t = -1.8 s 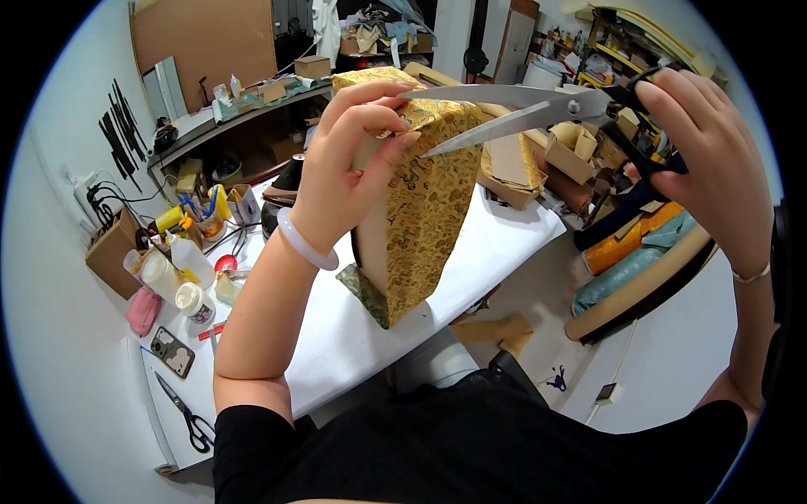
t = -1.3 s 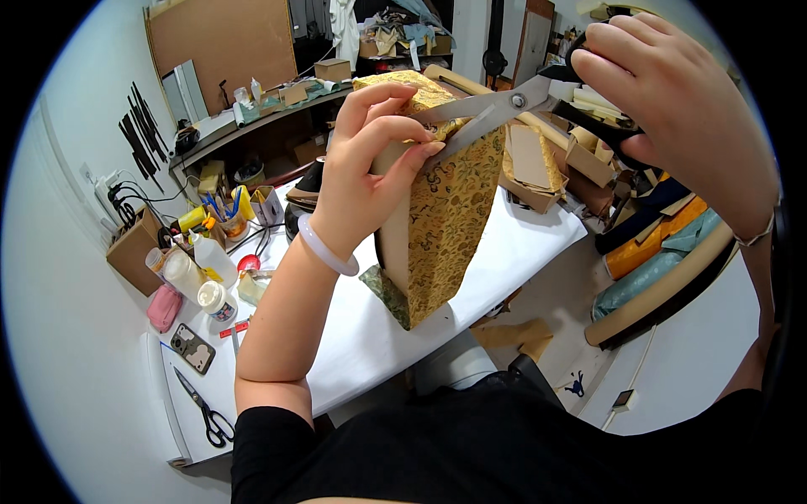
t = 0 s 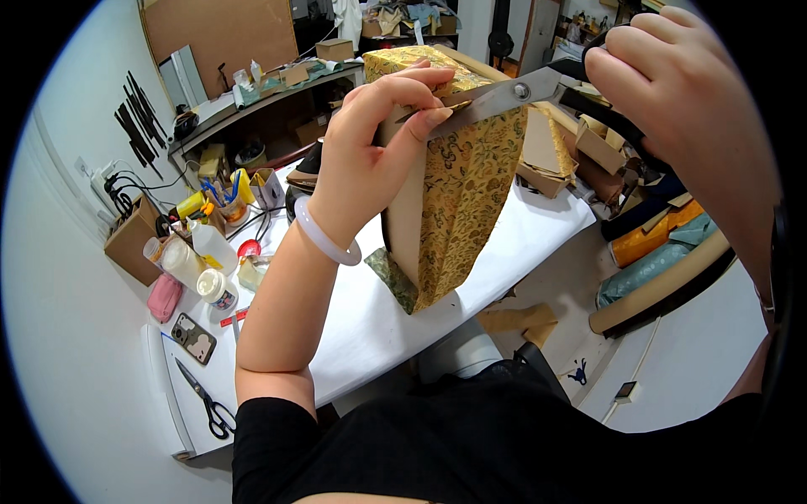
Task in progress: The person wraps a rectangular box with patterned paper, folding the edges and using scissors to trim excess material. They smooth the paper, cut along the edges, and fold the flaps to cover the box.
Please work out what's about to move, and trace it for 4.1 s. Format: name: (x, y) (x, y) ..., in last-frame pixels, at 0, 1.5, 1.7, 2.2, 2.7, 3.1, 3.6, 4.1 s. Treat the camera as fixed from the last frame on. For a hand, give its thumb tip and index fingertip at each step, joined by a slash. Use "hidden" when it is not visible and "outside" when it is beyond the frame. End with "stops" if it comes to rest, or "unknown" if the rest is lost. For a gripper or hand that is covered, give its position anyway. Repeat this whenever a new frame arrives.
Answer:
cardboard box covered in gold patterned wrap: (451, 186) (457, 159) (452, 158) (420, 177) (420, 166) (431, 153) (451, 152) (461, 163)
large black-handled scissors with silver blades: (525, 91) (566, 121) (549, 113) (532, 159) (493, 150) (509, 155) (534, 147) (557, 113)
small triangular gold patterned scrap: hidden hidden hidden (358, 144) (363, 162) (315, 244) (285, 305) (285, 305)
left hand: (442, 117)/(434, 106) (401, 70)/(406, 72) (397, 74)/(398, 70) (329, 122)/(347, 125) (334, 171)/(348, 165) (247, 372)/(242, 372) (267, 282)/(258, 276) (406, 162)/(381, 135)
right hand: (629, 106)/(606, 75) (563, 175)/(529, 152) (509, 182)/(500, 137) (479, 181)/(480, 126) (443, 195)/(438, 145) (464, 201)/(451, 152) (500, 194)/(485, 146) (551, 191)/(521, 152)

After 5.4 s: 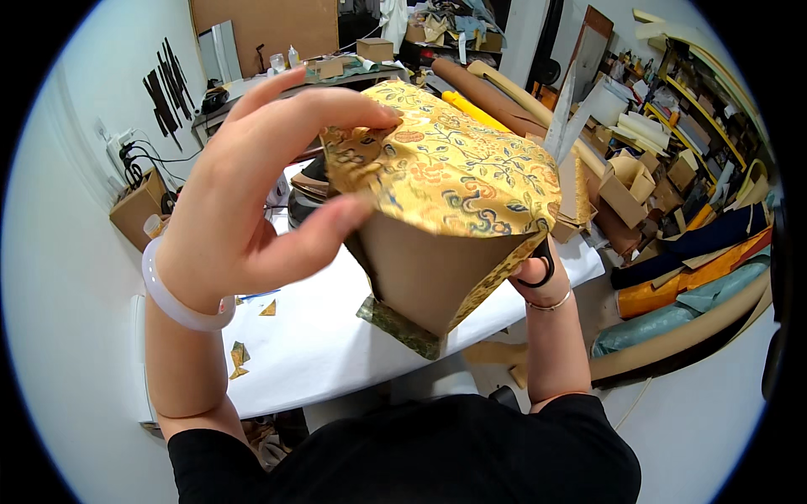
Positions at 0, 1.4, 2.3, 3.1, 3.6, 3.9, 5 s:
cardboard box covered in gold patterned wrap: (439, 220) (461, 204) (459, 190) (463, 189) (473, 186) (470, 183) (470, 179)
large black-handled scissors with silver blades: (551, 170) (603, 307) (586, 272) (610, 268) (594, 251) stops
left hand: (341, 164)/(379, 121) (394, 158)/(398, 113) (420, 183)/(419, 146) (418, 178)/(432, 160) (415, 178)/(418, 167) (413, 180)/(416, 173) (426, 183)/(417, 162)
right hand: (514, 266)/(488, 188) (656, 406)/(648, 374) (652, 372)/(648, 333) (673, 364)/(667, 327) (665, 348)/(661, 309) (670, 344)/(671, 302) (672, 348)/(680, 303)

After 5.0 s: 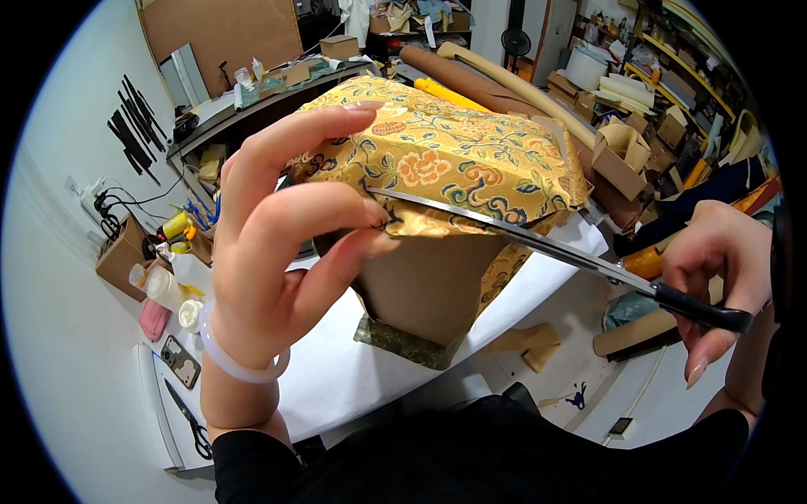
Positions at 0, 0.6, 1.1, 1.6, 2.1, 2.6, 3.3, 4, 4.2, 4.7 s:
cardboard box covered in gold patterned wrap: (435, 217) (440, 213) (444, 212) (402, 219) (367, 225) (364, 232) (349, 238) (363, 228) (386, 223) (454, 248)
large black-handled scissors with silver blades: (599, 266) (598, 274) (596, 305) (600, 281) (574, 240) (569, 243) (563, 243) (567, 257) (577, 319) (733, 168)
long gold patterned offcut strip: hidden hidden (398, 222) (408, 246) (371, 230) (369, 235) (362, 242) (378, 250) (422, 327) (233, 285)
left hand: (379, 231)/(361, 211) (370, 211)/(356, 202) (365, 219)/(338, 182) (399, 258)/(305, 149) (405, 264)/(295, 145) (403, 267)/(284, 146) (405, 274)/(271, 139) (407, 282)/(282, 124) (392, 294)/(299, 122) (243, 260)/(311, 114)
right hand: (690, 379)/(701, 322) (678, 388)/(688, 323) (679, 411)/(672, 351) (688, 419)/(672, 349) (682, 401)/(670, 310) (671, 426)/(674, 320) (667, 423)/(674, 318) (646, 402)/(673, 312) (639, 421)/(666, 353) (650, 208)/(670, 187)

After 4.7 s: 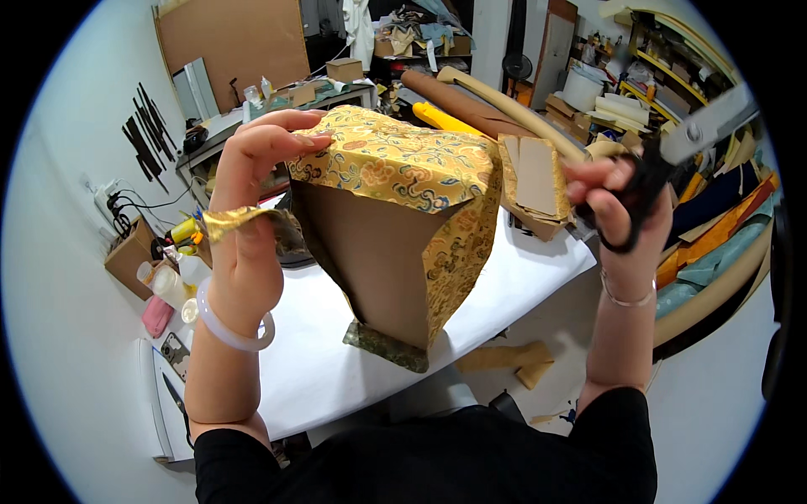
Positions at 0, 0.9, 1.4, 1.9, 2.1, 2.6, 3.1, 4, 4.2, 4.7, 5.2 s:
cardboard box covered in gold patterned wrap: (393, 229) (415, 233) (421, 235) (386, 232) (412, 226) (408, 226) (418, 229) (436, 339) (436, 359) (415, 348) (403, 352)
large black-handled scissors with silver blades: (675, 149) (611, 149) (578, 151) (541, 81) (586, 92) (597, 115) (557, 287) (421, 251) (404, 281) (379, 271) (388, 281)
long gold patterned offcut strip: (237, 220) (235, 374) (237, 391) stops
left hand: (244, 219)/(297, 135) (219, 385)/(216, 381) (231, 383)/(230, 389) (265, 187)/(306, 171) (310, 177)/(352, 167) (370, 265)/(352, 219) (379, 270)/(362, 235) (390, 310)/(404, 308) (390, 338)/(404, 338) (389, 342)/(402, 339) (367, 357)/(371, 346)

